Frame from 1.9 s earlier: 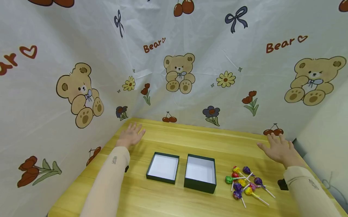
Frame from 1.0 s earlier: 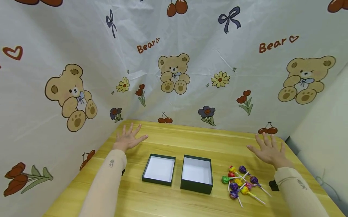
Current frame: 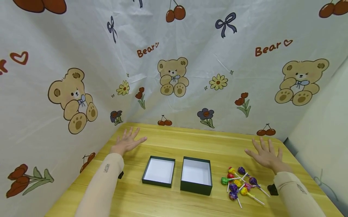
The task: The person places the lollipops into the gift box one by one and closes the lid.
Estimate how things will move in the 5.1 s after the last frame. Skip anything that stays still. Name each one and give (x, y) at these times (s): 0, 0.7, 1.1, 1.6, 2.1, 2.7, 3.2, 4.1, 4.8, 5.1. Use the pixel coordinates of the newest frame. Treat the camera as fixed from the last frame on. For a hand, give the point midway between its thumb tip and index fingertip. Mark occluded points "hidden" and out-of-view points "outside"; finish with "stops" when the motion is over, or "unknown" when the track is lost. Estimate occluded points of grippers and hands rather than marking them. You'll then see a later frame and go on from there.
left hand: (144, 133) (146, 132) (150, 133) (155, 137) (159, 140) (163, 144) (167, 147) (169, 153) (175, 159) (177, 160)
right hand: (253, 146) (249, 148) (246, 147) (245, 150) (243, 152) (241, 155) (241, 156) (241, 161) (241, 165) (241, 167)

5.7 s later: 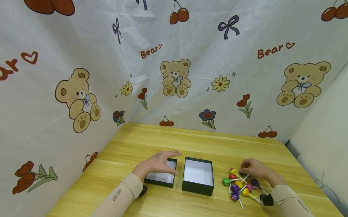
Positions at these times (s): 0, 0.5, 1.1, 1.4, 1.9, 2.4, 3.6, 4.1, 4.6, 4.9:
purple lollipop: (243, 172) (243, 172) (243, 172) (242, 172) (242, 171) (242, 172) (242, 170) (242, 170) (242, 165) (241, 162)
left hand: (182, 164) (184, 168) (188, 171) (188, 172) (188, 173) stops
right hand: (243, 170) (244, 171) (243, 171) (243, 170) (243, 170) (243, 169) (244, 171) (245, 170) (245, 165) (244, 162)

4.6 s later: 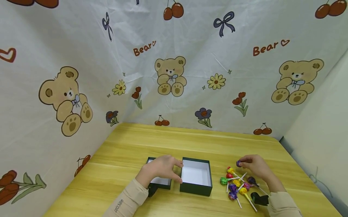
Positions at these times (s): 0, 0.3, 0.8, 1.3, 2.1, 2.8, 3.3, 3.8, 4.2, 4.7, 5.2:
purple lollipop: (239, 163) (238, 160) (235, 159) (231, 158) (224, 156) (210, 157) (204, 160) (198, 164) (194, 166) (190, 171) (188, 174)
right hand: (242, 164) (241, 161) (237, 159) (234, 158) (227, 156) (213, 157) (206, 160) (200, 164) (196, 167) (192, 172) (189, 174)

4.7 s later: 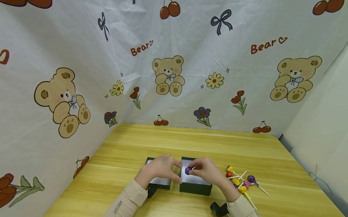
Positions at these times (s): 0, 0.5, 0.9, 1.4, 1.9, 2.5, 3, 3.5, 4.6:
purple lollipop: (189, 171) (187, 174) (185, 176) (185, 178) (184, 179) (184, 181) hidden hidden hidden
right hand: (191, 172) (188, 173) (186, 176) (186, 179) (186, 182) (188, 183) (188, 184) (190, 185) (194, 166)

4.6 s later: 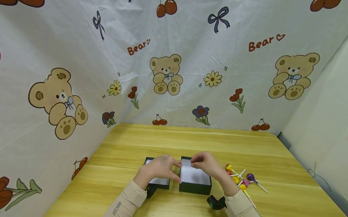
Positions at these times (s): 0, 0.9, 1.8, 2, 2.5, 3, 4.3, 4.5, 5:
yellow and red lollipop: (229, 168) (229, 168) (229, 168) (228, 167) (228, 168) (228, 168) (226, 163) (225, 162) (223, 159)
right hand: (193, 165) (218, 156) (230, 164) (230, 166) (230, 167) (230, 168) (228, 162) (227, 161) (226, 159)

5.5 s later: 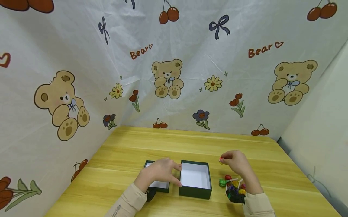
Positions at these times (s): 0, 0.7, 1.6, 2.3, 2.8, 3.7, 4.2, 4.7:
yellow and red lollipop: (221, 160) (217, 160) (211, 159) (205, 161) (203, 162) (196, 165) (190, 169) (188, 171)
right hand: (223, 161) (219, 160) (212, 160) (206, 161) (204, 162) (196, 165) (191, 169) (189, 171)

